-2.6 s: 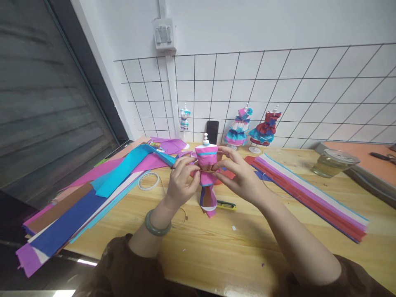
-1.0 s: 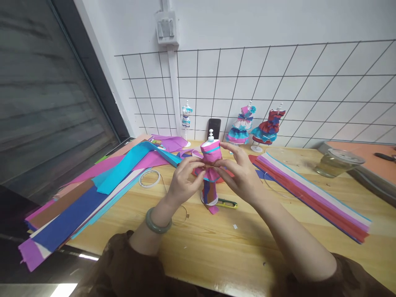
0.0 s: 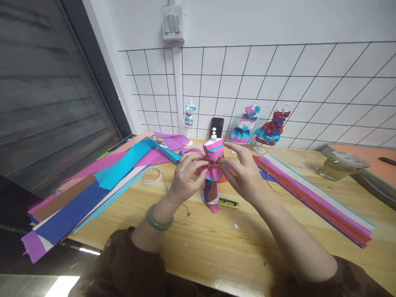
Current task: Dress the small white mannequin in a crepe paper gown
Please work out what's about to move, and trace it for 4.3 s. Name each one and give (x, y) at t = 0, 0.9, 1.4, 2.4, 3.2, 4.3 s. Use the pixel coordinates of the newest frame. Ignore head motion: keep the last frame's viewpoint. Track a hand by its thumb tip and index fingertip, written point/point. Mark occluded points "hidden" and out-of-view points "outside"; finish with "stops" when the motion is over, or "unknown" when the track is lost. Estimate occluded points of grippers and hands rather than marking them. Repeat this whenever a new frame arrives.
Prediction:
left hand: (205, 169)/(210, 164) (200, 166)/(205, 158) (196, 163)/(202, 154) (202, 164)/(206, 160) (206, 165)/(208, 163) (208, 169)/(211, 167)

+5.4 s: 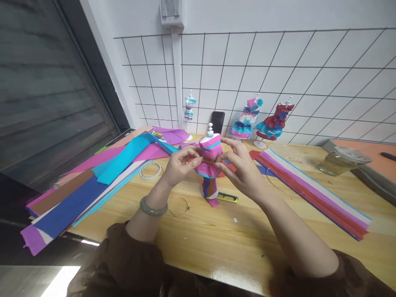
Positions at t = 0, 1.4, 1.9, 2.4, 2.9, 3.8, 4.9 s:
left hand: (202, 159)/(200, 161) (203, 160)/(201, 164) (200, 158)/(199, 157) (197, 152)/(193, 149) (208, 168)/(205, 157) (207, 165)/(196, 142) (204, 165)/(197, 141)
right hand: (218, 164)/(217, 164) (219, 164)/(218, 165) (219, 165)/(217, 165) (220, 164)/(216, 165) (220, 163)/(215, 162) (229, 160)/(221, 157) (226, 162)/(221, 160)

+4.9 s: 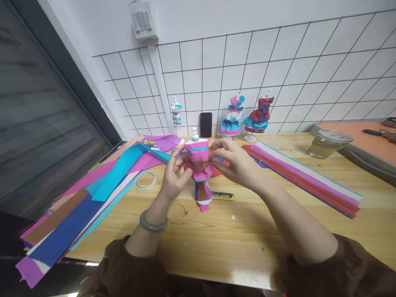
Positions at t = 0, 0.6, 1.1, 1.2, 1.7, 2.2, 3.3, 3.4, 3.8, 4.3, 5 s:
left hand: (193, 168)/(184, 146) (199, 175)/(197, 168) (199, 172)/(197, 168) (199, 172)/(198, 168) (197, 170)/(196, 170) (200, 172)/(198, 169) (198, 168)/(195, 168) (198, 167)/(194, 168) (198, 167)/(192, 167) (195, 170)/(184, 146) (201, 171)/(190, 148)
right hand: (213, 162)/(208, 161) (211, 164)/(209, 166) (209, 167)/(207, 166) (209, 166)/(206, 166) (212, 166)/(208, 168) (213, 166)/(209, 165) (215, 163)/(212, 163) (215, 162)/(211, 162) (215, 162)/(211, 161) (218, 156)/(213, 150) (217, 156)/(211, 149)

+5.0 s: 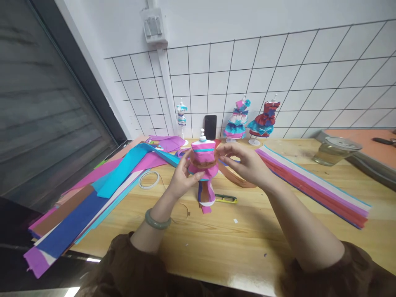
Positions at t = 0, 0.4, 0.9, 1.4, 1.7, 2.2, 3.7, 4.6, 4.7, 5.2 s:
small mannequin in pink crepe paper dress: (204, 169) (204, 169) (204, 171) (203, 171) (202, 172) (203, 170) (203, 169) (197, 162) stops
brown crepe paper sash strip: (206, 164) (206, 164) (206, 164) (206, 163) (207, 162) (210, 161) (207, 163) (201, 155) (201, 155) (205, 158)
left hand: (205, 172)/(195, 149) (205, 175)/(199, 151) (213, 192)/(210, 187) (203, 195)/(206, 185) (174, 142)/(173, 141) (211, 138)/(205, 136) (206, 136)/(207, 128) (193, 131)/(192, 124) (196, 132)/(195, 124) (202, 133)/(201, 125)
right hand: (222, 158)/(216, 151) (221, 159)/(215, 149) (218, 174)/(209, 168) (220, 165)/(216, 143) (224, 162)/(218, 141) (225, 160)/(219, 142) (212, 165)/(210, 168) (205, 184)/(206, 176) (208, 175)/(208, 166) (209, 165)/(209, 147)

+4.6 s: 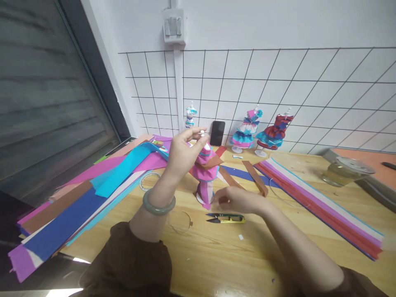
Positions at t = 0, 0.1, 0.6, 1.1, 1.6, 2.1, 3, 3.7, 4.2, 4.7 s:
small mannequin in pink crepe paper dress: (206, 170) (207, 170) (208, 172) (209, 172) (209, 173) (211, 175) (213, 176) (212, 176) (212, 176) (208, 175)
brown crepe paper sash strip: (213, 163) (213, 163) (217, 167) (217, 167) (217, 168) (216, 170) (217, 172) (217, 172) (216, 172) (210, 171)
left hand: (209, 137)/(208, 130) (212, 139)/(211, 131) (218, 141)/(217, 132) (218, 141)/(218, 132) (218, 142)/(217, 132) (223, 146)/(223, 135) (227, 147)/(227, 137) (227, 147)/(227, 137) (226, 148)/(227, 138) (220, 145)/(216, 136)
right hand: (214, 195)/(215, 186) (218, 185)/(219, 175) (221, 175)/(220, 155) (216, 176)/(214, 165) (217, 175)/(215, 162) (221, 178)/(217, 174) (222, 172)/(220, 173) (224, 171)/(231, 168) (224, 168)/(230, 166) (220, 172)/(220, 170)

